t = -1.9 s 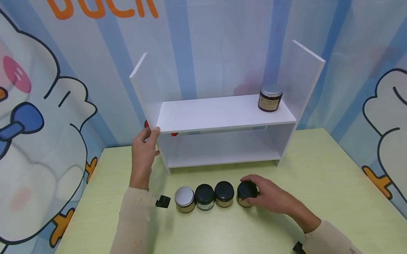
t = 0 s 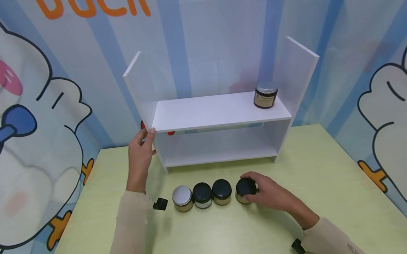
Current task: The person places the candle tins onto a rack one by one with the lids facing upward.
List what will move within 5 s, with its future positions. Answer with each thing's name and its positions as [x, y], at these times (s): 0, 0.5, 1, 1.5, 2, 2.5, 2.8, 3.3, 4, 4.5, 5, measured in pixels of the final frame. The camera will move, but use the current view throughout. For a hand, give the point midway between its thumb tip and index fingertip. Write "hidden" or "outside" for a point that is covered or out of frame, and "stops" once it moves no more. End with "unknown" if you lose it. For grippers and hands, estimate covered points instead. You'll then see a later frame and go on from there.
amber candle jar with black lid: [245, 191] [246, 191] [246, 190] [246, 191] [245, 190] [245, 189] [244, 189] [244, 188] [245, 182] [245, 178] [247, 172]
right hand: [239, 182] [240, 182] [239, 182] [240, 182] [239, 181] [237, 181] [237, 181] [237, 180] [237, 173] [238, 169] [239, 163]

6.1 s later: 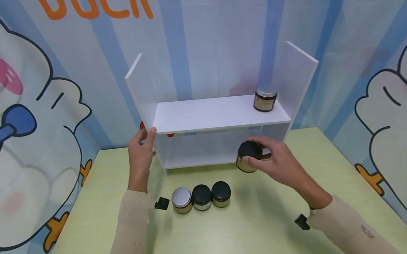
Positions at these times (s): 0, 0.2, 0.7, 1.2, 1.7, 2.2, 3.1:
amber candle jar with black lid: [249, 157] [249, 154] [250, 143] [251, 134] [253, 125] [252, 120] [249, 116]
right hand: [241, 149] [242, 146] [242, 136] [244, 127] [246, 117] [244, 112] [240, 110]

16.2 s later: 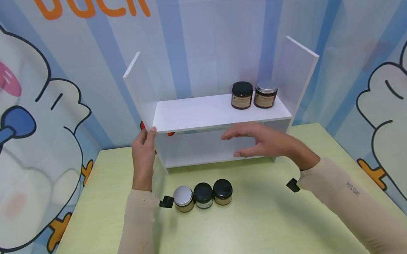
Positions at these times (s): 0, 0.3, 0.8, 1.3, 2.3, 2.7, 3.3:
right hand: [227, 147] [225, 158] [221, 172] [218, 180] [216, 186] stops

